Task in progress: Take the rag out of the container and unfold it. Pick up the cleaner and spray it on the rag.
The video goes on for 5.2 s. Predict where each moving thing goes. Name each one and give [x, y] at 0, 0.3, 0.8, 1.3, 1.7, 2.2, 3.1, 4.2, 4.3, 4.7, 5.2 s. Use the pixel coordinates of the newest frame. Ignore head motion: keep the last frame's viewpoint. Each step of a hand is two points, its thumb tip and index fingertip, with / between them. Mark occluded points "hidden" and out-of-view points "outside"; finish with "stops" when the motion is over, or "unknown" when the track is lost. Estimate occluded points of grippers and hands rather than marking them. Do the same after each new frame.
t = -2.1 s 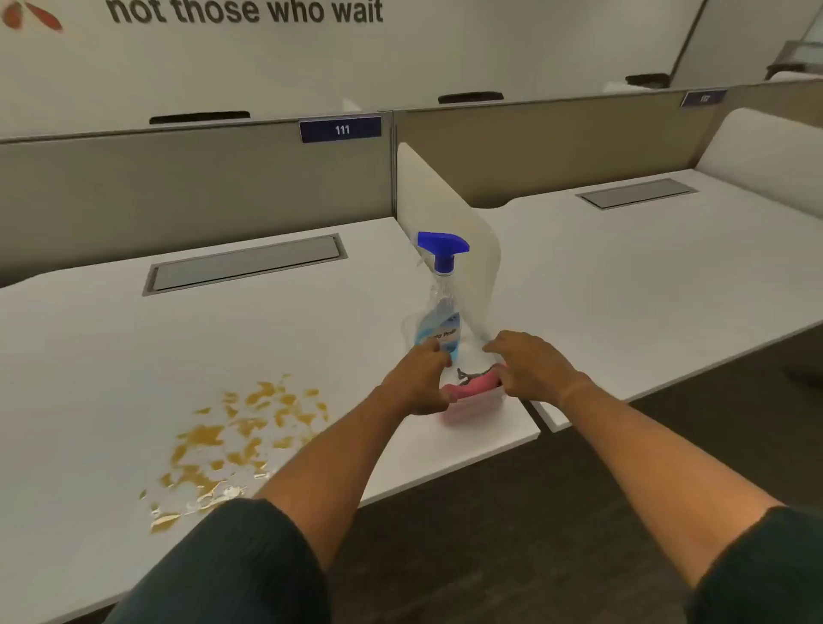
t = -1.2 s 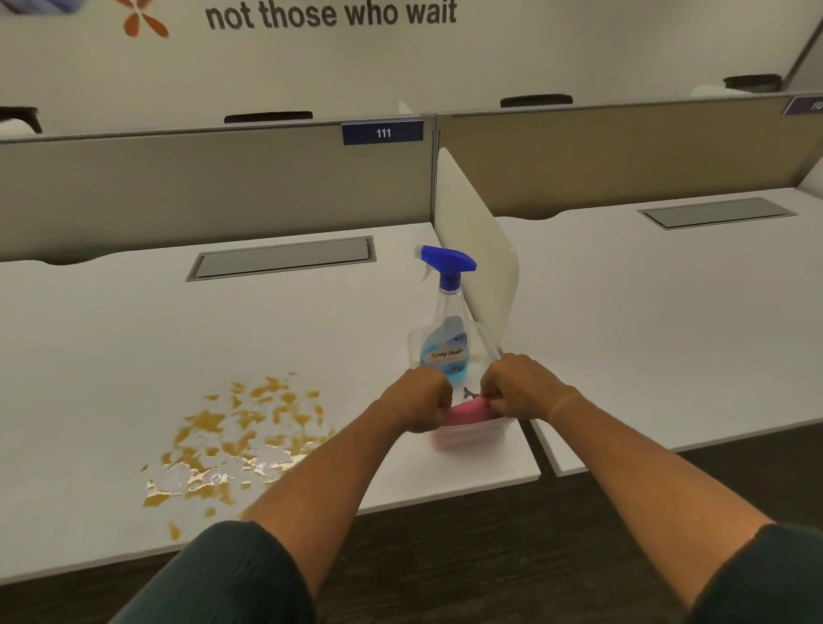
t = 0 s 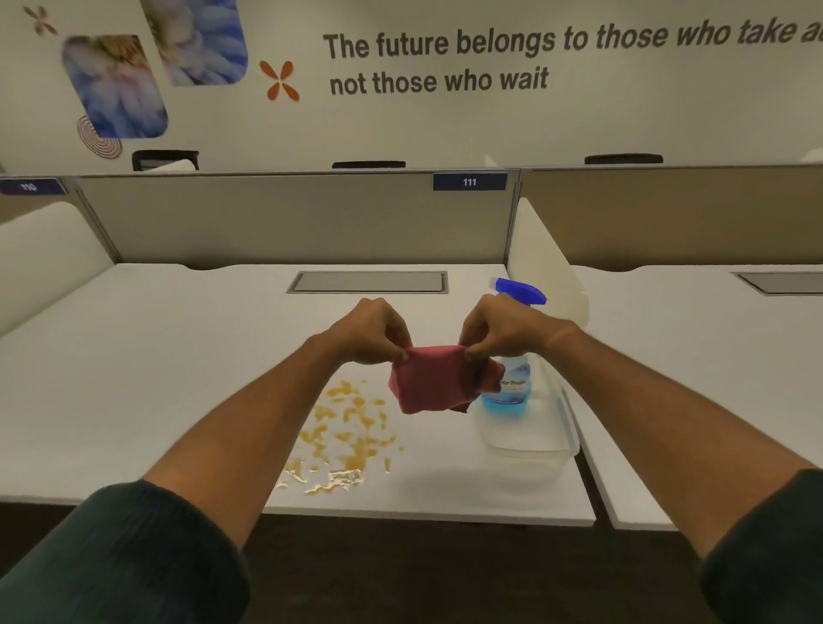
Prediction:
pink rag with gray trim: [440, 378] [375, 368] [263, 354] [224, 343] [261, 343] [284, 334] [294, 349] [325, 342] [328, 342] [333, 341] [334, 337]
spray bottle of blue cleaner: [512, 360] [512, 360] [512, 360] [512, 360] [512, 360] [512, 360] [512, 360] [512, 360] [512, 360] [501, 346] [502, 344]
left hand: [397, 360]/[405, 352] [341, 351]/[348, 343] [251, 327]/[251, 322] [239, 310]/[240, 306] [256, 314]/[260, 318] [287, 326]/[291, 314] [307, 319]/[309, 317] [344, 319]/[342, 317] stops
right hand: [462, 353]/[456, 346] [406, 341]/[400, 336] [310, 332]/[309, 329] [234, 337]/[252, 339] [276, 301]/[278, 302] [307, 293]/[310, 295] [344, 310]/[342, 306] [503, 292]/[572, 283] [503, 304]/[566, 298] [494, 302]/[523, 298] [498, 288]/[529, 285]

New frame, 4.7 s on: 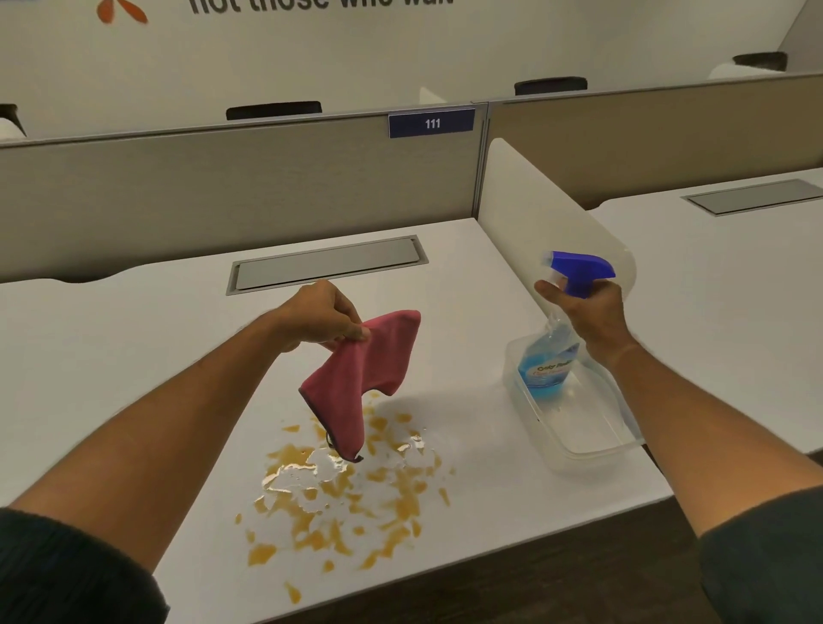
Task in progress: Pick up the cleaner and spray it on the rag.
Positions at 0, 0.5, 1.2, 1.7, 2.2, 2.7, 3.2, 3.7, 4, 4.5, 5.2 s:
pink rag with gray trim: [358, 374] [357, 370] [310, 329] [284, 309] [281, 307] [307, 313] [331, 333] [325, 340] [321, 339] [314, 341] [276, 370]
spray bottle of blue cleaner: [558, 333] [559, 331] [446, 359] [365, 402] [407, 399] [443, 406] [495, 364] [482, 336] stops
left hand: [365, 336]/[361, 336] [364, 331]/[362, 330] [317, 283]/[312, 283] [284, 256]/[278, 255] [277, 255]/[271, 253] [310, 267]/[302, 267] [334, 288]/[329, 289] [326, 295]/[321, 296] [322, 294]/[319, 295] [316, 295]/[311, 296] [273, 322]/[267, 323]
right hand: [544, 283]/[570, 270] [547, 265]/[573, 254] [421, 284]/[422, 265] [331, 331]/[329, 313] [367, 328]/[376, 296] [413, 331]/[424, 304] [483, 287]/[512, 274] [467, 264]/[501, 256] [458, 262]/[485, 259] [449, 269]/[494, 250] [313, 310]/[314, 286]

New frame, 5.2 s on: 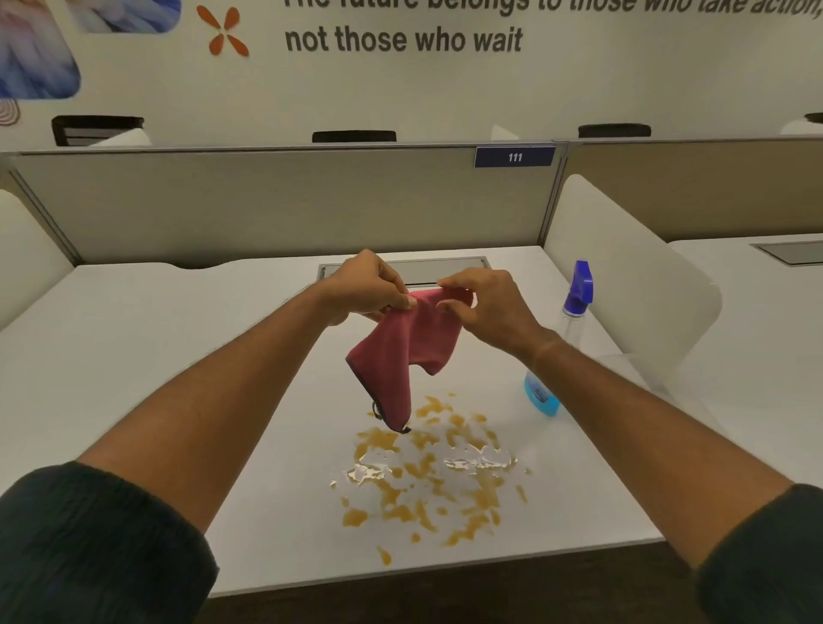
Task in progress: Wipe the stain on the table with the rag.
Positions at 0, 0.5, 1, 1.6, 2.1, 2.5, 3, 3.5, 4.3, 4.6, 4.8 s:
pink rag with gray trim: [404, 349] [351, 357] [341, 382] [357, 420] [359, 458] [367, 455] [372, 449] [404, 513] [405, 463] [394, 492] [393, 491]
left hand: [409, 307]/[406, 307] [344, 343]/[342, 332] [306, 358]/[308, 349] [315, 421]/[326, 418] [318, 486]/[320, 488] [290, 451]/[286, 420] [296, 451]/[294, 420] [303, 453]/[294, 419] stops
right hand: [440, 301]/[440, 282] [368, 300]/[367, 296] [382, 337]/[379, 334] [403, 421]/[397, 416] [399, 466]/[401, 470] [321, 461]/[327, 420] [330, 453]/[336, 414] [353, 521]/[362, 464] [360, 456]/[375, 415] [345, 497]/[361, 446] [344, 489]/[362, 441]

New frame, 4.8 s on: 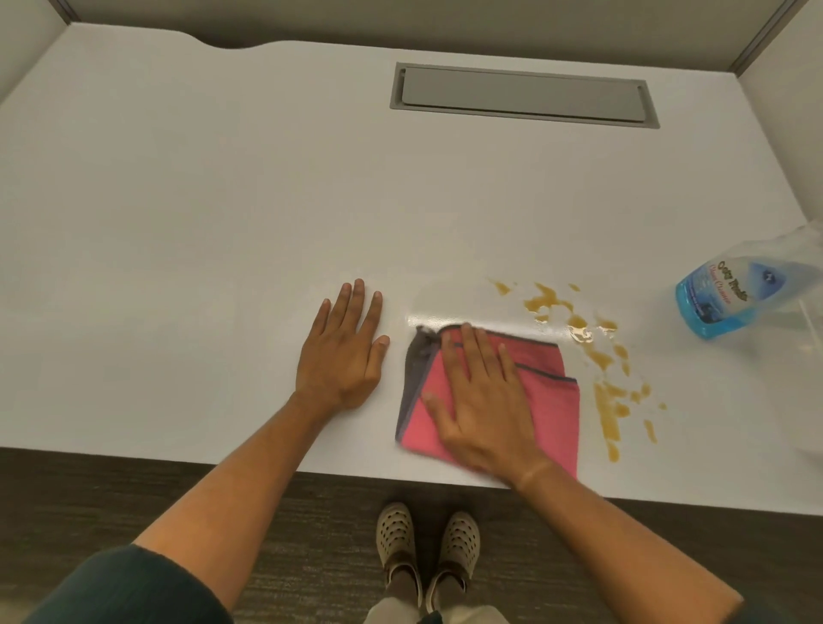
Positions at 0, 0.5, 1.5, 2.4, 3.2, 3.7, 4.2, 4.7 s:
pink rag with gray trim: [491, 401] [491, 415] [515, 317] [565, 323] [610, 395] [610, 414] [615, 438] [554, 449]
left hand: [380, 335]/[372, 292] [382, 335]/[373, 291] [380, 335]/[373, 291] [409, 332]/[400, 287] stops
right hand: [430, 388]/[454, 333] [429, 401]/[456, 345] [470, 300]/[510, 271] [537, 276]/[574, 256] [604, 360]/[649, 331] [602, 370]/[662, 355] [607, 413]/[657, 380] [547, 420]/[589, 369]

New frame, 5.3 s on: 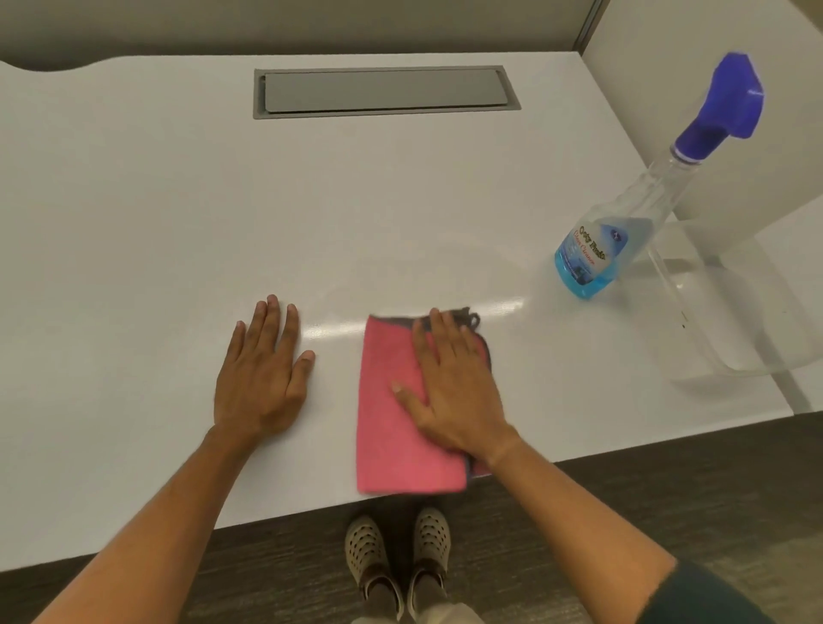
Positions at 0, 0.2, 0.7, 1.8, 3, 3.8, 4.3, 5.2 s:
pink rag with gray trim: [422, 401] [473, 413] [459, 402] [417, 341] [415, 331] [430, 369] [396, 388] [367, 383]
left hand: [304, 351]/[286, 306] [303, 351]/[285, 306] [303, 351]/[285, 305] [302, 349]/[285, 303] [299, 351]/[283, 304] [290, 346]/[278, 303] [283, 344]/[267, 300] [286, 345]/[271, 302]
right hand: [405, 387]/[431, 326] [457, 381]/[488, 324] [431, 379]/[441, 319] [373, 350]/[376, 301] [367, 338]/[377, 291] [371, 354]/[366, 305] [316, 396]/[322, 336] [310, 382]/[323, 328]

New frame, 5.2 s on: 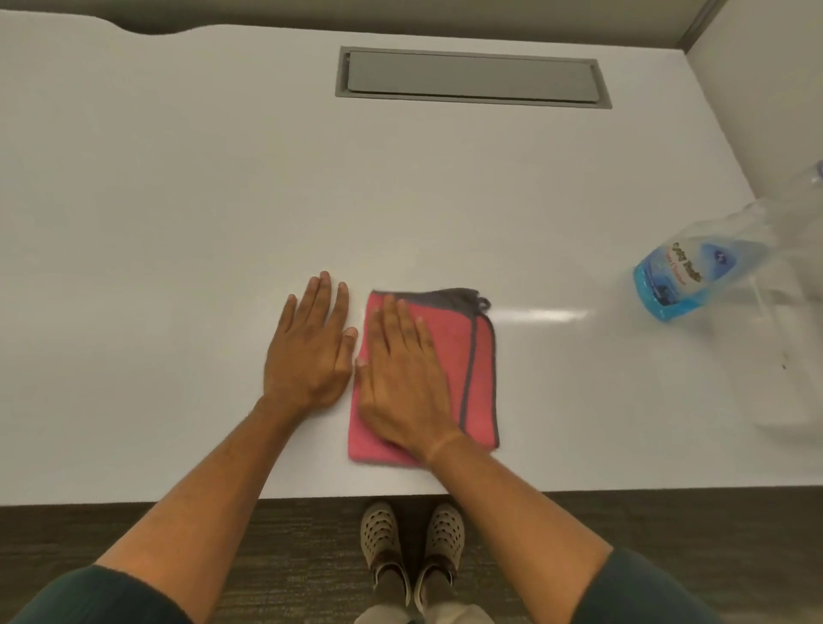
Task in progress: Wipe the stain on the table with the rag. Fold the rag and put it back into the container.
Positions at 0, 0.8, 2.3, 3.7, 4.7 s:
pink rag with gray trim: [423, 377] [589, 438] [464, 395] [462, 395] [475, 344]
left hand: [348, 328]/[338, 283] [348, 328]/[336, 285] [386, 369]/[366, 333] [412, 390]/[401, 378] [421, 334]/[419, 284]
right hand: [370, 369]/[388, 316] [542, 404]/[580, 360] [503, 370]/[526, 352] [488, 383]/[498, 388] [521, 337]/[523, 292]

